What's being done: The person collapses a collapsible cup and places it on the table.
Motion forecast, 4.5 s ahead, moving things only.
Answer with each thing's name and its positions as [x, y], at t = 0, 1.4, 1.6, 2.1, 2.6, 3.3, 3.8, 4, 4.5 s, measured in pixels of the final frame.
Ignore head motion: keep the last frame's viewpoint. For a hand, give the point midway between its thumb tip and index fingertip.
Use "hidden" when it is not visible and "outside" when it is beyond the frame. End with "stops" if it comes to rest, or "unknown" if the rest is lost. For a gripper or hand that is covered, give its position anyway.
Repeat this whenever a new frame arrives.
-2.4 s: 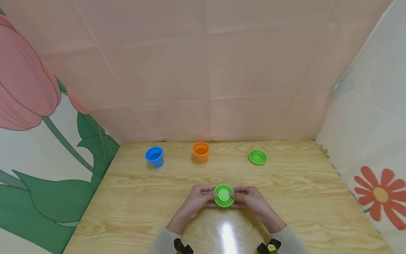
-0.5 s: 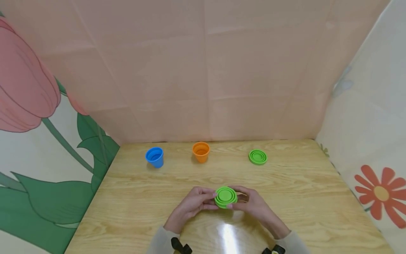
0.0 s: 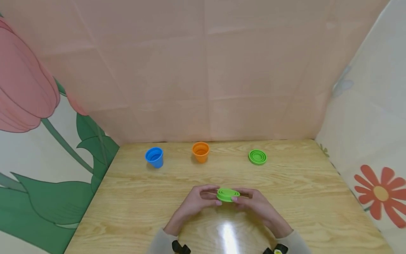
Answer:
green collapsible cup: [228, 195] [230, 196] [231, 197] [233, 195] [237, 193] [255, 189] [266, 185] [268, 185] [271, 185]
left hand: [228, 195] [230, 196] [232, 196] [231, 193] [236, 191] [254, 186] [265, 184] [267, 184] [269, 184]
right hand: [240, 195] [246, 194] [247, 193] [249, 193] [253, 192] [271, 188] [281, 184] [282, 183] [286, 181]

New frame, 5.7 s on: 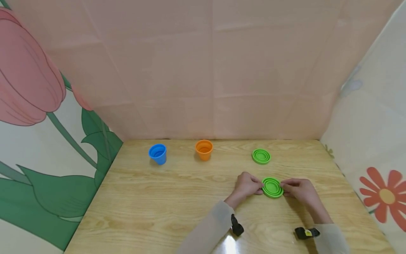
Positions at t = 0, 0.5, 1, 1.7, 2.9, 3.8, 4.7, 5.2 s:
orange collapsible cup: [204, 150] [204, 150] [204, 150] [204, 150] [204, 149] [208, 156] [215, 171] [217, 172]
left hand: [271, 186] [258, 176] [229, 161] [202, 155] [212, 152] [211, 156] [219, 172] [220, 171]
right hand: [290, 185] [289, 176] [269, 168] [233, 160] [216, 151] [218, 157] [228, 174] [229, 173]

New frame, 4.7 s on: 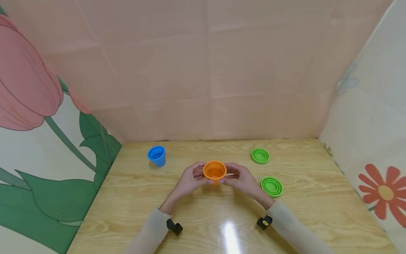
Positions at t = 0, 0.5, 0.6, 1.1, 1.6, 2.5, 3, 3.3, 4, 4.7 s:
orange collapsible cup: [214, 171] [216, 172] [216, 171] [217, 171] [217, 174] [216, 182] [216, 181] [217, 181] stops

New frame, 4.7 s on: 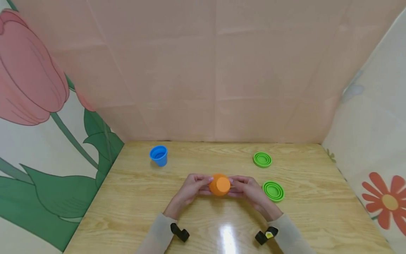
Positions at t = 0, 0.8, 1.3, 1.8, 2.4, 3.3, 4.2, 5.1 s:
left hand: [221, 179] [221, 182] [223, 183] [223, 185] [224, 189] [223, 187] stops

